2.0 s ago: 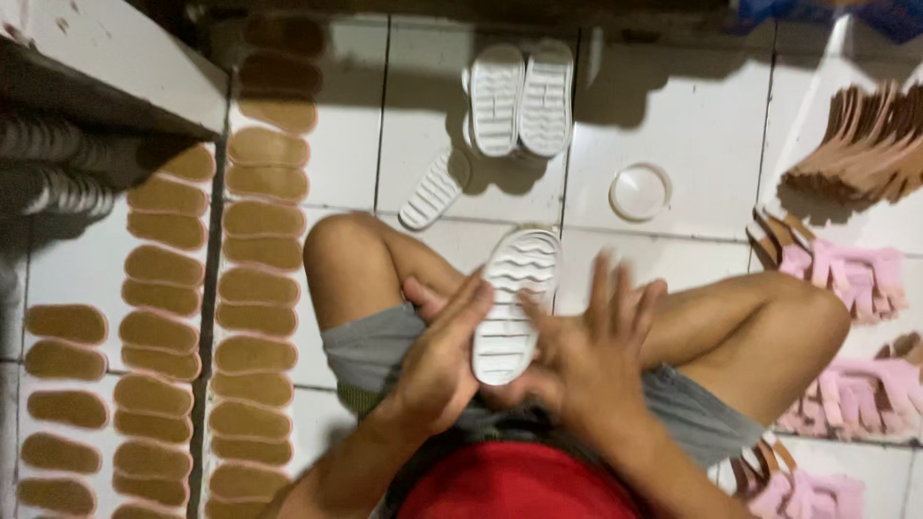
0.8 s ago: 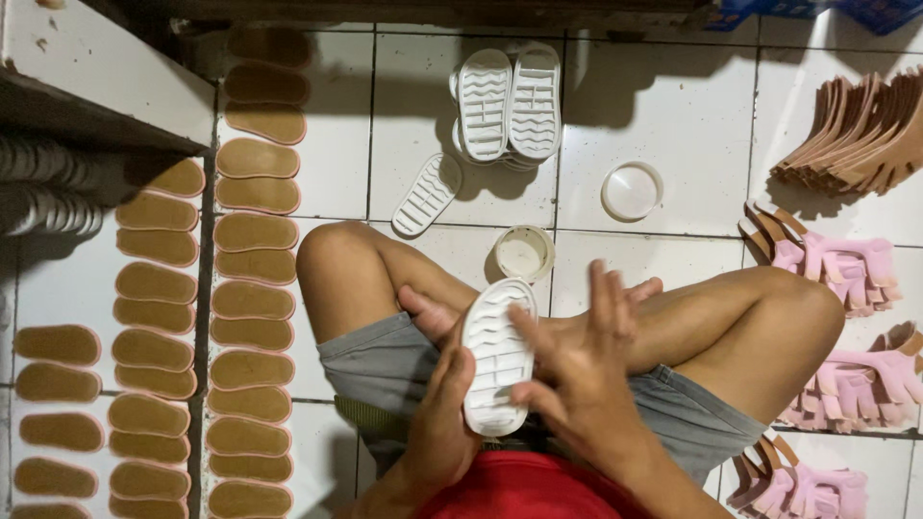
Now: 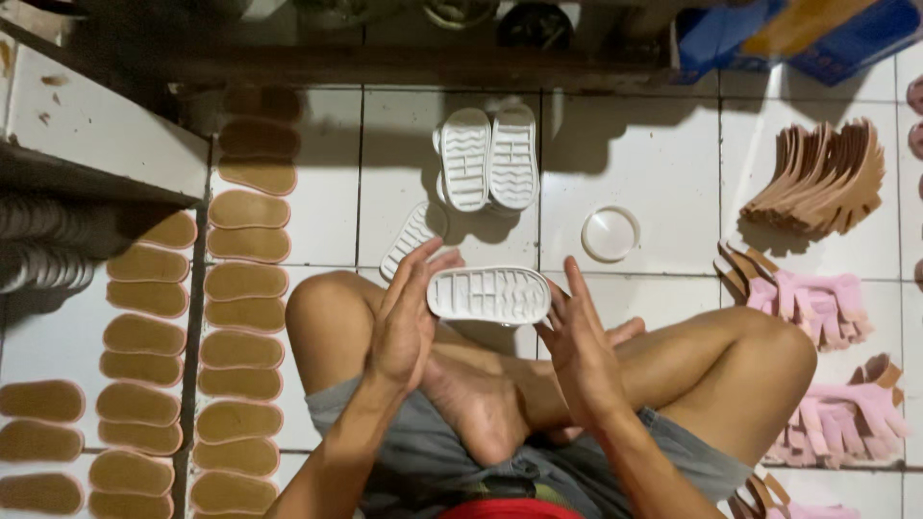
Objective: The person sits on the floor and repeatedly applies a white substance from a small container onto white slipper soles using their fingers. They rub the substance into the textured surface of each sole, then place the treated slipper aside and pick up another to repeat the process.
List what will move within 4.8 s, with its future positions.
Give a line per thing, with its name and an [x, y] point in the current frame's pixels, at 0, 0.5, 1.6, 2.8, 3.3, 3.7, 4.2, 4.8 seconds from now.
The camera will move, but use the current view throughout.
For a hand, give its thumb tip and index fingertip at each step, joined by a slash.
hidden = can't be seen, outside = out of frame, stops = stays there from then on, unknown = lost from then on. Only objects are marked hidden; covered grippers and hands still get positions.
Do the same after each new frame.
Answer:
white slipper sole: [489, 296] [493, 131] [484, 127] stops
white slipper sole: [411, 236] hidden [492, 375] [332, 312] [501, 404] [530, 404] [471, 325] [483, 368]
left hand: [421, 265]/[439, 244] [440, 94]/[437, 88] [500, 400]/[500, 333] [337, 324]/[322, 291] [501, 424]/[516, 372] [530, 424]/[537, 365] [495, 356]/[462, 308] [441, 353]/[487, 319]
right hand: [585, 295]/[572, 261] [545, 106]/[562, 98] [558, 424]/[549, 362] [498, 331]/[506, 291] [561, 450]/[554, 369] [574, 468]/[563, 361] [500, 464]/[516, 378] [486, 490]/[486, 393]

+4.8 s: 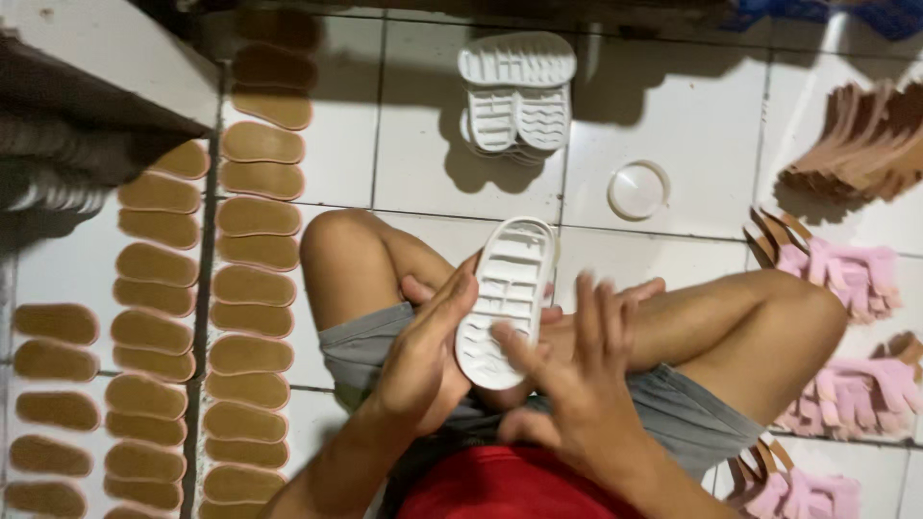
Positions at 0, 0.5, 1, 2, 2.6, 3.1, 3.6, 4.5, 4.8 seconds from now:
white slipper sole: [506, 303] [516, 322] [521, 306] [519, 249] [522, 116] stops
white slipper sole: hidden hidden hidden hidden hidden hidden outside outside [144, 177]
left hand: [464, 284]/[512, 255] [491, 291]/[522, 264] [491, 317]/[503, 262] [442, 231]/[469, 216] [479, 116]/[447, 100] [291, 185]/[277, 168] [57, 233]/[58, 224] outside [159, 189]/[158, 181]
right hand: [502, 424]/[507, 331] [500, 375]/[521, 278] [528, 387]/[546, 295] [628, 257]/[611, 221] [592, 107]/[609, 82] [582, 192]/[606, 155] [534, 242]/[548, 197] [572, 263]/[592, 229] [575, 272]/[598, 230]

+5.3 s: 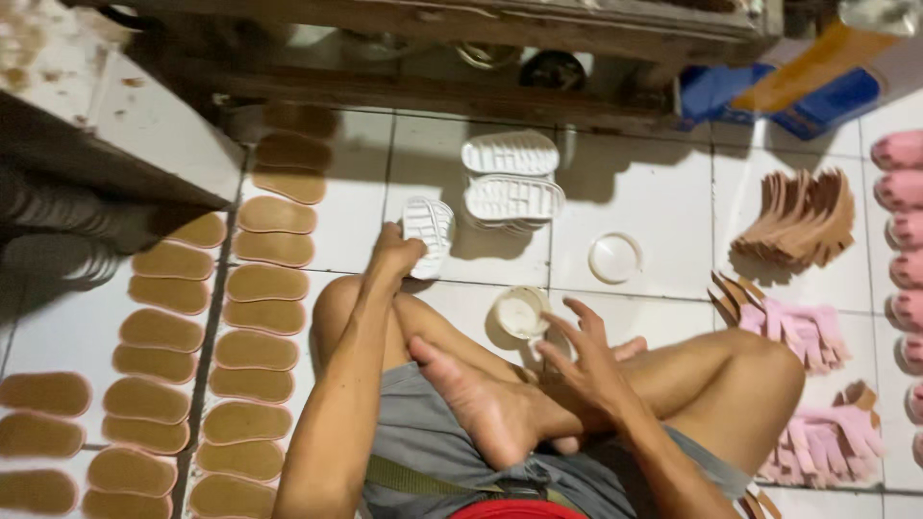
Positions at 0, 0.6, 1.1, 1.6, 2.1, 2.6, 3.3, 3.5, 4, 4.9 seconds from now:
white slipper sole: [425, 236] [459, 319] [531, 386] [560, 355] [440, 320] [462, 357] [551, 389] [559, 377] [531, 325] [539, 375]
left hand: [424, 239]/[417, 226] [459, 332]/[450, 292] [538, 404]/[549, 365] [561, 376]/[554, 338] [446, 312]/[435, 278] [451, 348]/[461, 312] [551, 406]/[549, 339] [554, 391]/[550, 329] [542, 347]/[527, 293] [497, 345]/[522, 313]
right hand: [541, 348]/[546, 311] [540, 350]/[552, 335] [595, 510]/[567, 399] [596, 469]/[591, 388] [533, 367]/[533, 330] [538, 351]/[549, 333] [594, 418]/[586, 350] [573, 453]/[575, 384] [535, 451]/[556, 374] [520, 432]/[548, 347]

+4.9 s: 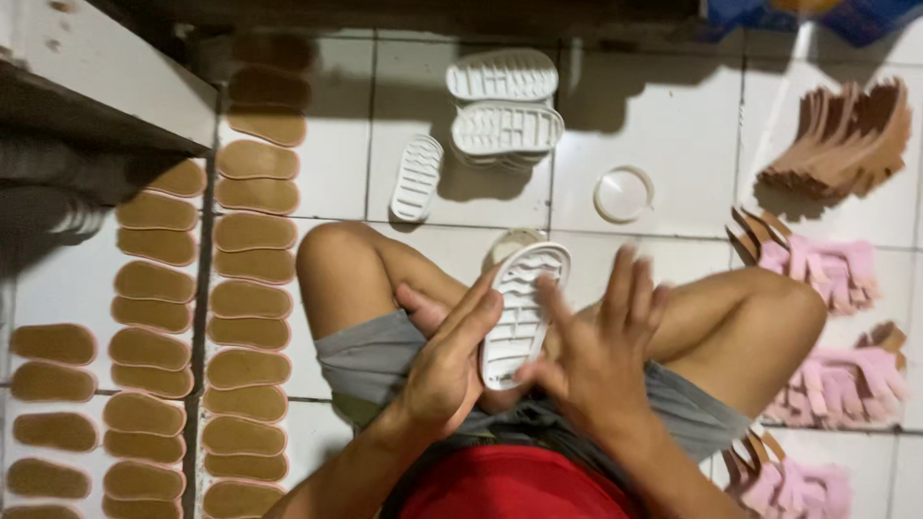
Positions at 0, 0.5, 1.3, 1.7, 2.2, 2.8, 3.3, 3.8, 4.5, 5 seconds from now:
white slipper sole: [522, 316] [499, 301] [514, 342] [510, 338] [502, 223] [479, 101] stops
white slipper sole: [417, 177] [417, 177] [417, 177] [417, 177] [417, 177] [420, 170] [430, 220] [514, 328] [533, 278] [396, 273]
left hand: [478, 286]/[508, 251] [475, 286]/[505, 246] [481, 342]/[500, 291] [470, 309]/[507, 283] [465, 241]/[496, 210] [435, 209]/[418, 168] [425, 230]/[426, 199] [515, 356]/[516, 292] [523, 305]/[515, 252] [383, 266]/[394, 236]
right hand: [505, 375]/[538, 287] [481, 416]/[491, 321] [533, 376]/[528, 285] [493, 381]/[515, 292] [501, 292]/[577, 220] [460, 176]/[531, 99] [516, 286]/[528, 254] [567, 397]/[562, 311] [496, 444]/[499, 354] [515, 282]/[528, 251]

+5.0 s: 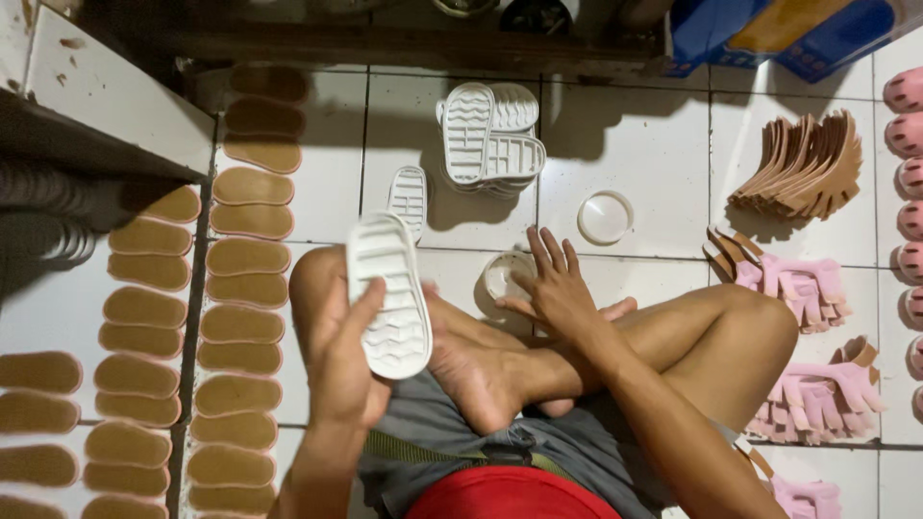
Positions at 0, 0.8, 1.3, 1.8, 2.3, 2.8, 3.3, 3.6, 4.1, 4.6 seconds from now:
white slipper sole: [389, 296] [530, 362] [498, 282] [514, 315] [476, 328] [492, 338] [497, 350] [500, 362] [510, 310] [533, 127]
left hand: [378, 289]/[388, 261] [524, 372]/[524, 319] [502, 306]/[482, 262] [471, 311]/[504, 278] [457, 305]/[491, 282] [463, 303]/[493, 276] [473, 356]/[478, 303] [472, 355]/[484, 311] [472, 305]/[492, 265] [436, 221]/[405, 177]
right hand: [504, 304]/[516, 273] [547, 392]/[560, 307] [525, 392]/[546, 325] [520, 416]/[490, 346] [482, 453]/[470, 357] [478, 400]/[489, 311] [513, 397]/[518, 311] [481, 384]/[489, 310] [493, 387]/[549, 305] [516, 182]/[591, 131]

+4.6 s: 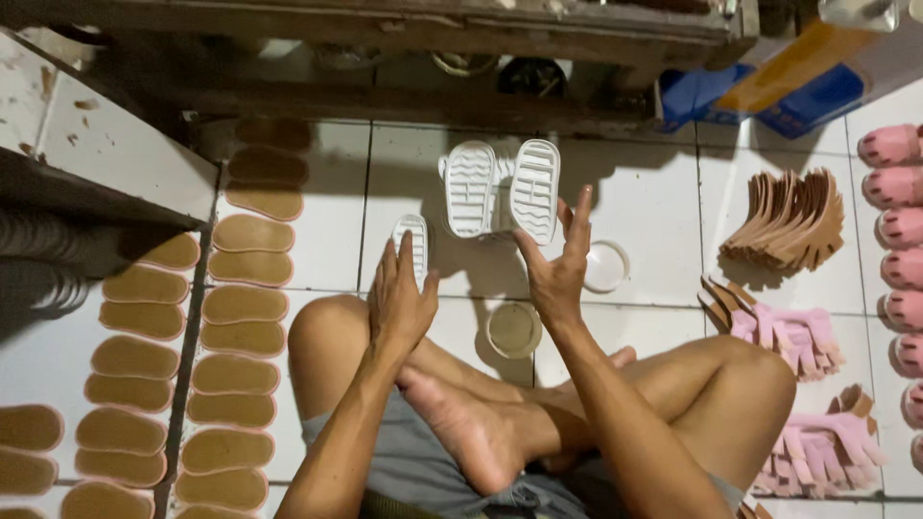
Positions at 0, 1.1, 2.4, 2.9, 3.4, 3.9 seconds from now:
white slipper sole: [410, 248] [478, 378] [467, 357] [436, 385] [512, 433] [530, 389]
left hand: [437, 271]/[407, 229] [479, 397]/[480, 350] [451, 366]/[430, 315] [427, 375]/[443, 338] [518, 448]/[522, 382] [523, 409]/[522, 342]
right hand: [516, 237]/[589, 191] [545, 417]/[541, 380] [518, 398]/[510, 362] [524, 371]/[539, 353] outside/[532, 436] [552, 475]/[550, 395]

